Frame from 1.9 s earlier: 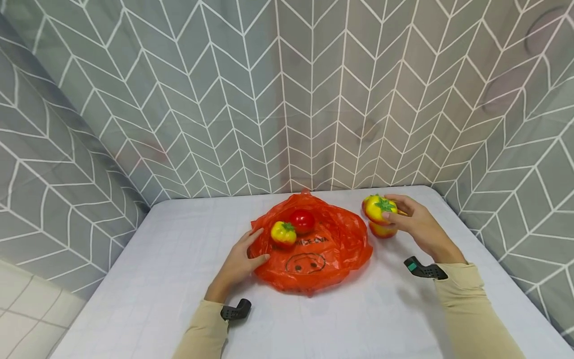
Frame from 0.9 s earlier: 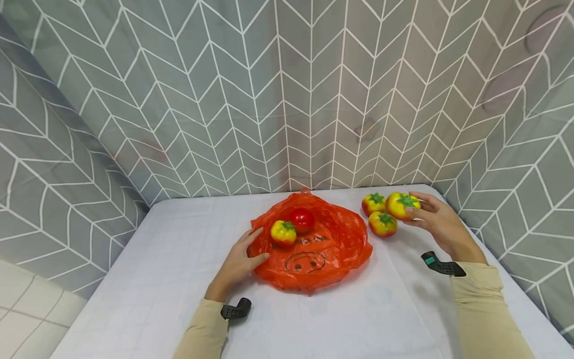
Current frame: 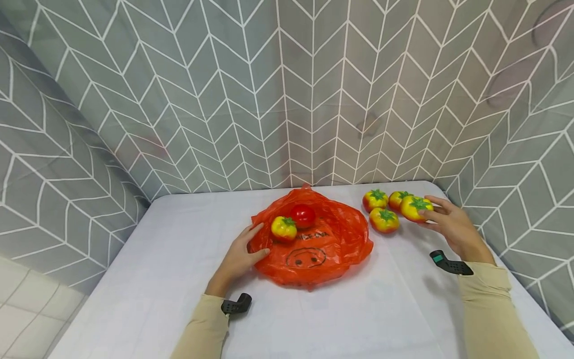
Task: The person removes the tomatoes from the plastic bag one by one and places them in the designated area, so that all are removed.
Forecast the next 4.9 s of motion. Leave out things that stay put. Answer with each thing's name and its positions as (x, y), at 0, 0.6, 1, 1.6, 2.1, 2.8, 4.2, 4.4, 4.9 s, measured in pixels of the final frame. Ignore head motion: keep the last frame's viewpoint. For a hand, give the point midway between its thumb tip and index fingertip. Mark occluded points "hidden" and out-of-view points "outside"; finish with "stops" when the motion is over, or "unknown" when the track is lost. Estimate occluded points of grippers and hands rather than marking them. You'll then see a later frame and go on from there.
yellow-red tomato: (416, 208) (415, 215) (414, 218) stops
right hand: (423, 204) (422, 212) (422, 214) (420, 215) (420, 215) (421, 215) (426, 214) (430, 215) (437, 212)

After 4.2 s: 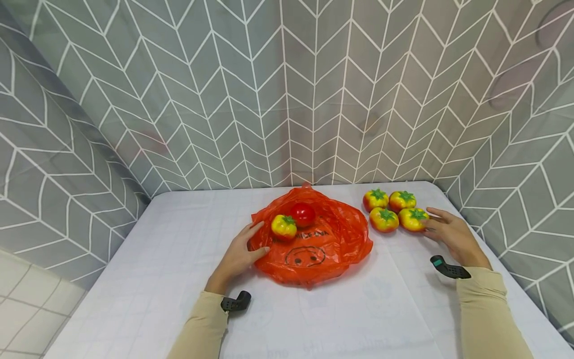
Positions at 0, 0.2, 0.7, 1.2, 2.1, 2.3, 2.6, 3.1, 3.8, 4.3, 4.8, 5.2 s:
right hand: (426, 214) (430, 215) (437, 212) (438, 207) (388, 196) (375, 196) (352, 200) (320, 210) (299, 222) (291, 226) (285, 229) (284, 231)

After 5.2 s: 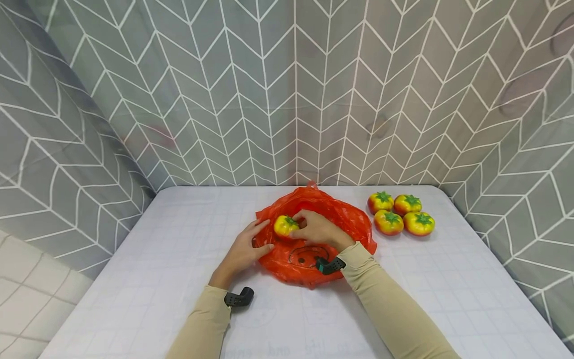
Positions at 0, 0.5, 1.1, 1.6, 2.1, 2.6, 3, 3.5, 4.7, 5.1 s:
yellow-red tomato: (286, 227) (286, 229) (286, 228) (290, 224) (297, 223) (308, 223) (314, 222) (321, 222) (335, 218) (341, 218)
right hand: (289, 230) (288, 232) (286, 228) (291, 224) (298, 221) (308, 221) (314, 220) (321, 222) (338, 213) (344, 212)

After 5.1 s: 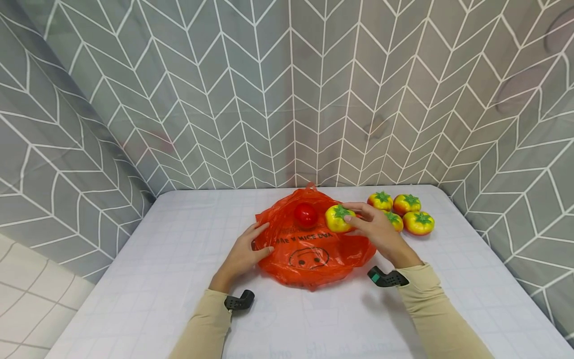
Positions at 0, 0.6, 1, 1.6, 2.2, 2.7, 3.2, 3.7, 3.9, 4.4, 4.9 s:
yellow-red tomato: (340, 218) (362, 216) (377, 217) (391, 221) (395, 236) (399, 243) stops
right hand: (343, 213) (366, 210) (382, 211) (398, 214) (402, 230) (403, 238) stops

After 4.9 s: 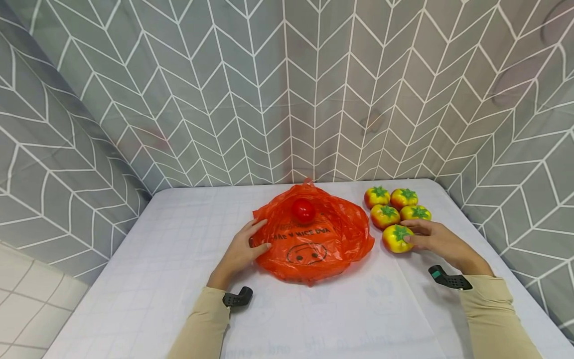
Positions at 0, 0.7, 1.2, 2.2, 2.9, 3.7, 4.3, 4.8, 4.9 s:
right hand: (404, 234) (407, 231) (415, 223) (401, 204) (363, 197) (328, 193) (311, 201) (303, 202) (302, 203)

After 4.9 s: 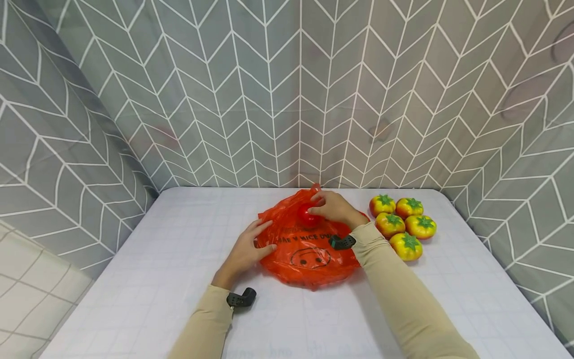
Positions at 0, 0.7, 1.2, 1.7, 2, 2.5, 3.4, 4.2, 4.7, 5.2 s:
yellow-red tomato: (309, 214) (309, 212) (310, 211) (309, 210) (311, 209) (317, 209) (330, 210) (338, 210) (350, 216) (359, 212)
right hand: (309, 207) (303, 210) (304, 210) (307, 206) (311, 204) (319, 202) (337, 202) (346, 206) (355, 208) (364, 206)

